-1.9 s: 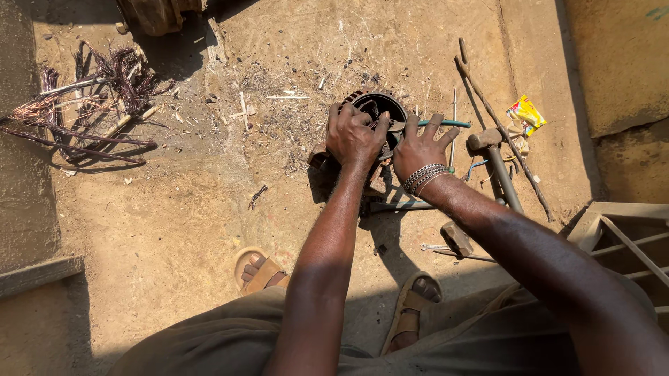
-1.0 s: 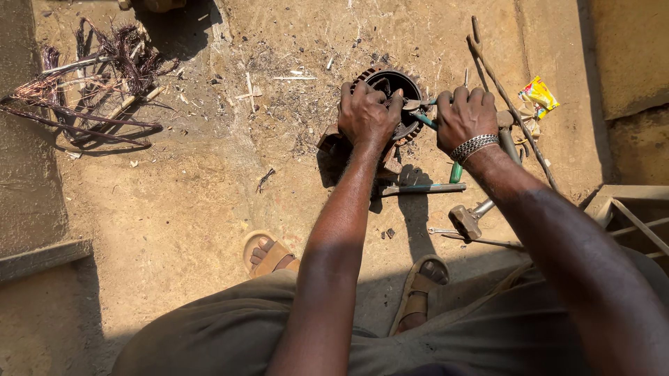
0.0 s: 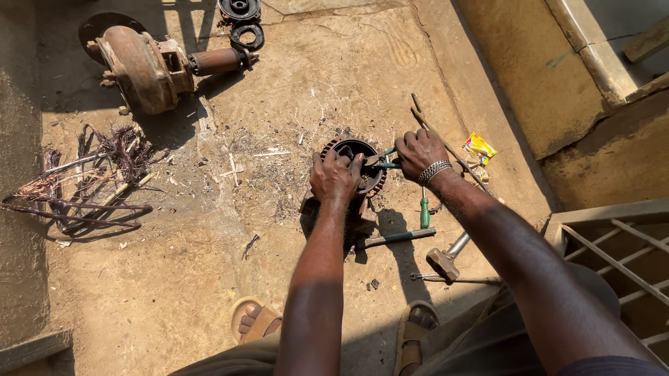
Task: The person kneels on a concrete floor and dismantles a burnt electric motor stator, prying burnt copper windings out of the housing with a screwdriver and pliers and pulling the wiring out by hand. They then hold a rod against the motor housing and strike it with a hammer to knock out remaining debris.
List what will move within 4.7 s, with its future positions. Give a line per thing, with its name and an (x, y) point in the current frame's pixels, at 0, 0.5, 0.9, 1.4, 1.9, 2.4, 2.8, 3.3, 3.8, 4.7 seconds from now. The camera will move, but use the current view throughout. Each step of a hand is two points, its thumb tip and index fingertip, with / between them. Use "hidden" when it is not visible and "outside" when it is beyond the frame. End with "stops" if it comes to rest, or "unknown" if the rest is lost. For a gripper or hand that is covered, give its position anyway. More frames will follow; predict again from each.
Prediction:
teal-handled pliers: (389, 159) (387, 169) (384, 167) (381, 172) (378, 171) (380, 167) (383, 168) (386, 178) (385, 192) (375, 173)
left hand: (361, 159)/(346, 161) (356, 157)/(343, 163) (356, 159)/(345, 166) (359, 157)/(347, 164) (364, 159)/(355, 173) (362, 153)/(351, 166) (363, 155)/(354, 172) (358, 152)/(351, 167) (351, 151)/(348, 172) (345, 149)/(350, 169)
right hand: (401, 152)/(406, 147) (399, 172)/(402, 165) (391, 172)/(396, 160) (386, 184)/(397, 173) (379, 180)/(386, 168) (385, 172)/(384, 148) (399, 169)/(401, 153) (404, 178)/(398, 170) (398, 207)/(382, 192) (382, 188)/(395, 173)

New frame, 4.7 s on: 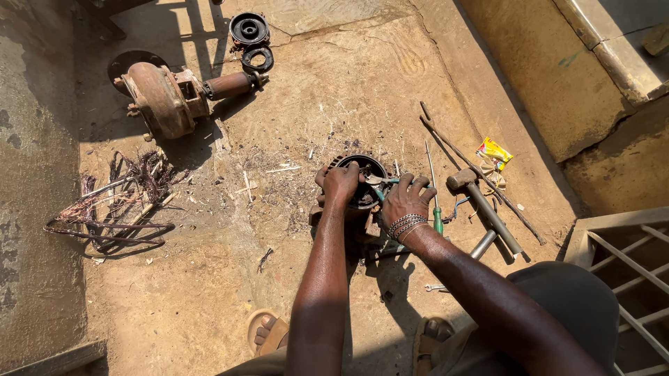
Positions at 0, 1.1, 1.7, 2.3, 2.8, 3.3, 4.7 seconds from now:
finned rusty motor housing: (355, 188) (354, 188) (354, 188) (349, 188) (333, 186) (329, 187) (377, 170)
teal-handled pliers: (383, 185) (411, 175) (448, 213) (469, 217) stops
small piece of burnt copper winding: hidden (319, 149) (166, 207) hidden hidden hidden hidden
left hand: (354, 161)/(361, 180) (311, 154)/(326, 164) (178, 204)/(176, 221) (319, 180)/(306, 178) (348, 209)/(316, 217) (272, 189)/(275, 194) (382, 141)/(363, 143)
right hand: (392, 199)/(405, 183) (415, 185)/(424, 168) (442, 225)/(452, 204) (396, 213)/(408, 191) (356, 158)/(374, 155) (340, 196)/(356, 172) (377, 165)/(396, 163)

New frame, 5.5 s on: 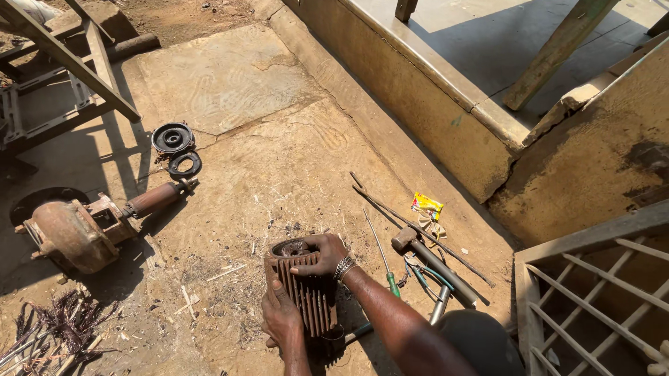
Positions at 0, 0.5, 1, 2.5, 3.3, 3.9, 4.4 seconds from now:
finned rusty motor housing: (303, 292) (289, 276) (294, 263) (293, 232) (291, 282) (277, 256) (265, 246)
long green-handled screwdriver: (383, 257) (383, 257) (383, 257) (326, 211) (314, 245) (310, 206) (341, 216)
left hand: (274, 282)/(263, 294) (274, 273)/(251, 287) (320, 279)/(283, 246) (274, 232)/(255, 245) (269, 293)/(248, 317) (252, 227)/(242, 224) (233, 235)/(214, 235)
right hand: (286, 271)/(305, 254) (266, 233)/(287, 233) (275, 224)/(287, 204) (317, 236)/(314, 211) (323, 283)/(315, 262) (322, 244)/(316, 236) (384, 231)/(367, 211)

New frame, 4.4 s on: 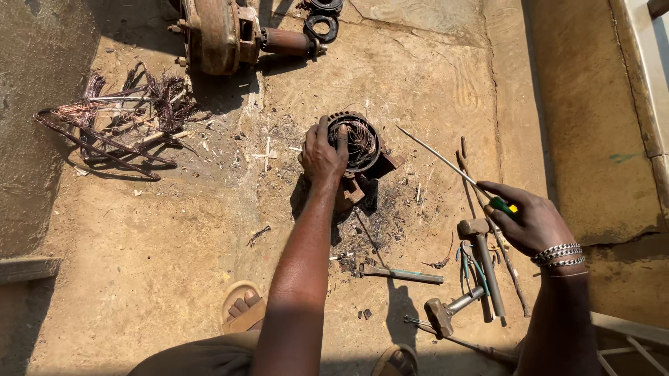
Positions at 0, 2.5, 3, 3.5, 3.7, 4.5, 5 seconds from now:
finned rusty motor housing: (352, 151) (348, 164) (347, 159) (348, 160) (347, 159) (357, 156) (358, 159)
long green-handled screwdriver: (460, 172) hidden hidden (365, 102) (364, 120) (402, 131) (385, 150)
left hand: (343, 123)/(320, 111) (329, 174)/(315, 159) (317, 151)/(312, 146) (315, 147)/(314, 141) (317, 149)/(315, 141) (331, 141)/(322, 129) (333, 138)/(330, 127)

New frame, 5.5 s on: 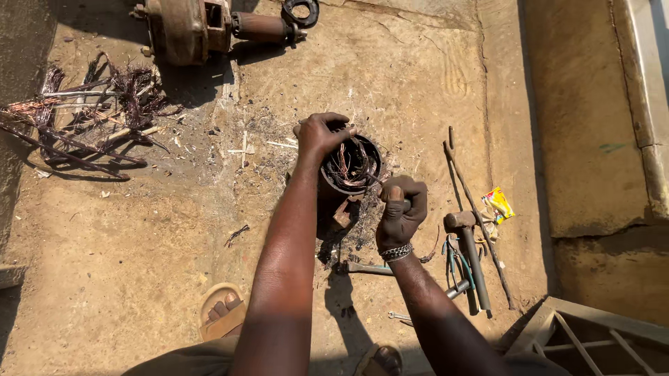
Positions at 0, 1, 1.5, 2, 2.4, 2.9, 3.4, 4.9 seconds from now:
long green-handled screwdriver: (377, 182) (461, 250) (461, 250) (483, 196) (440, 210) hidden hidden (460, 254)
left hand: (358, 133)/(346, 122) (323, 126)/(314, 134) (334, 132)/(309, 112) (335, 140)/(327, 128) (341, 136)/(331, 128) (336, 138)/(331, 127) (345, 139)/(333, 132) (319, 166)/(302, 148)
right hand: (390, 189)/(392, 194) (399, 143)/(388, 130) (382, 204)/(384, 187) (471, 186)/(474, 189) (560, 223)/(524, 230) (346, 122)/(348, 147) (373, 100)/(369, 130) (393, 165)/(383, 155)

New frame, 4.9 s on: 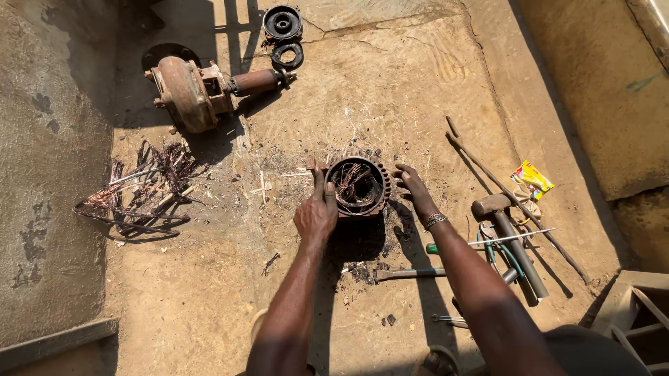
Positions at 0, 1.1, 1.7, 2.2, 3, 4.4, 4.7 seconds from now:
finned rusty motor housing: (356, 187) (356, 195) (322, 191) (301, 190) (293, 196) (313, 196) (326, 193)
long rusty metal rod: (518, 205) (518, 205) (518, 205) (518, 205) (519, 203) (426, 213) (416, 214)
left hand: (331, 186)/(316, 173) (324, 192)/(318, 181) (291, 192)/(278, 180) (268, 181)/(257, 185) (255, 175)/(247, 186) (269, 203)/(268, 193) (284, 199)/(276, 188)
right hand: (397, 167)/(388, 160) (379, 162)/(377, 159) (309, 166)/(317, 161) (270, 183)/(278, 167) (518, 217)/(532, 199) (424, 210)/(447, 220) (396, 202)/(421, 216)

